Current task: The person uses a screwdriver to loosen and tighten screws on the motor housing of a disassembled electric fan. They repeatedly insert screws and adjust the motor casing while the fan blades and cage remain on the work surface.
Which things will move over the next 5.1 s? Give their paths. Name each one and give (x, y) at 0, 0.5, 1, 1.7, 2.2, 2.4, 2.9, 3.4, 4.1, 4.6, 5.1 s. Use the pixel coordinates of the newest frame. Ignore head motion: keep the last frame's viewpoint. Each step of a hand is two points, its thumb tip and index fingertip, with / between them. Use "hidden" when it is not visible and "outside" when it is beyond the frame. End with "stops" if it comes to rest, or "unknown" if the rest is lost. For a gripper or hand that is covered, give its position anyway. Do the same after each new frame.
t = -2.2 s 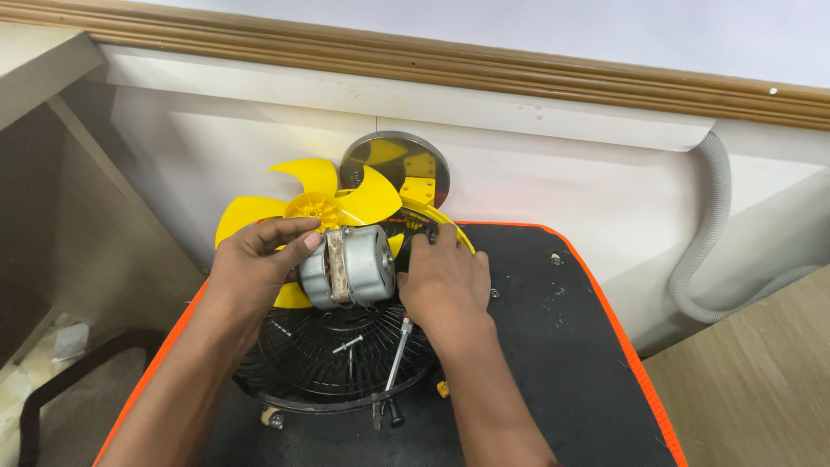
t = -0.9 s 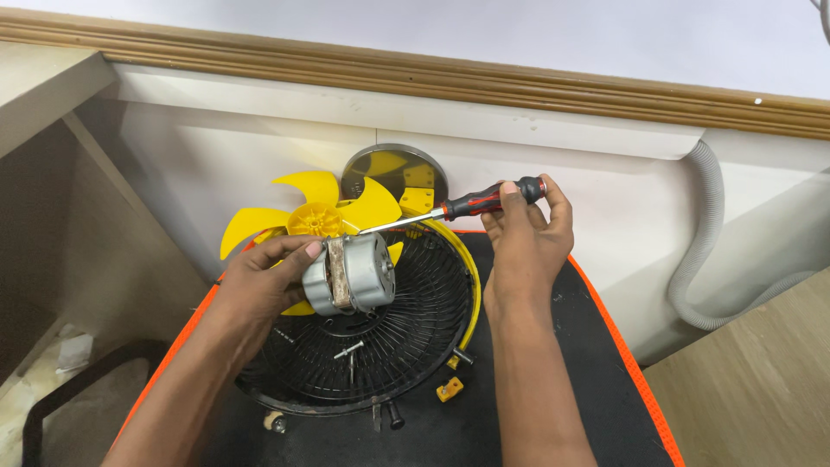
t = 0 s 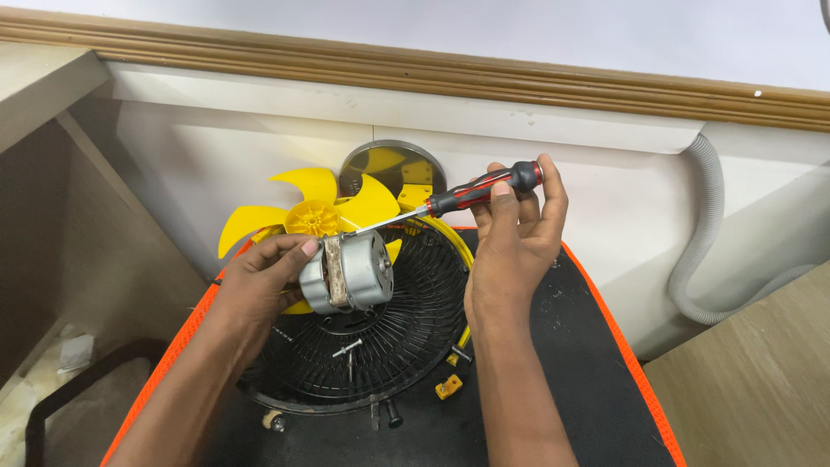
right hand: (500, 189)/(540, 161) (481, 188)/(542, 159) (467, 205)/(542, 185) (477, 203)/(533, 183) (468, 206)/(539, 184) (470, 207)/(538, 177) (467, 205)/(541, 181) (458, 202)/(544, 175) (469, 204)/(545, 175) (471, 198)/(540, 170) (471, 205)/(535, 175)

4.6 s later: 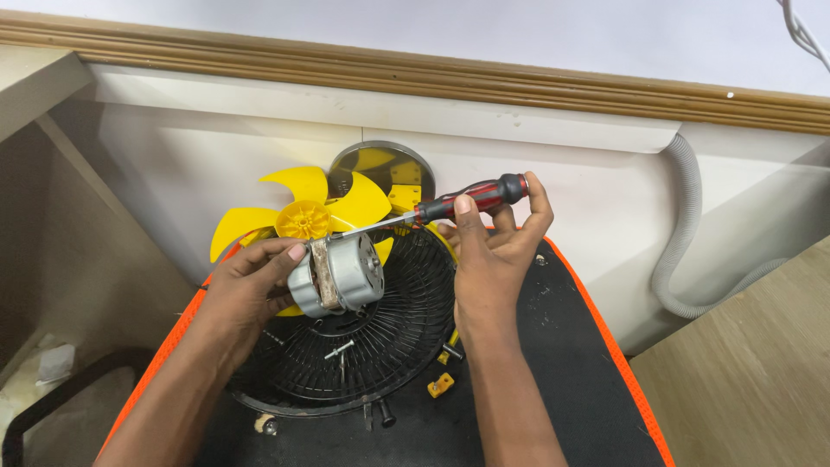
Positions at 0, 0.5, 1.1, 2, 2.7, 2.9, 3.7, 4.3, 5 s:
right hand: (460, 200)/(527, 173) (460, 207)/(522, 177) (470, 196)/(523, 161) (471, 205)/(519, 179) (469, 208)/(514, 196) (467, 206)/(517, 179) stops

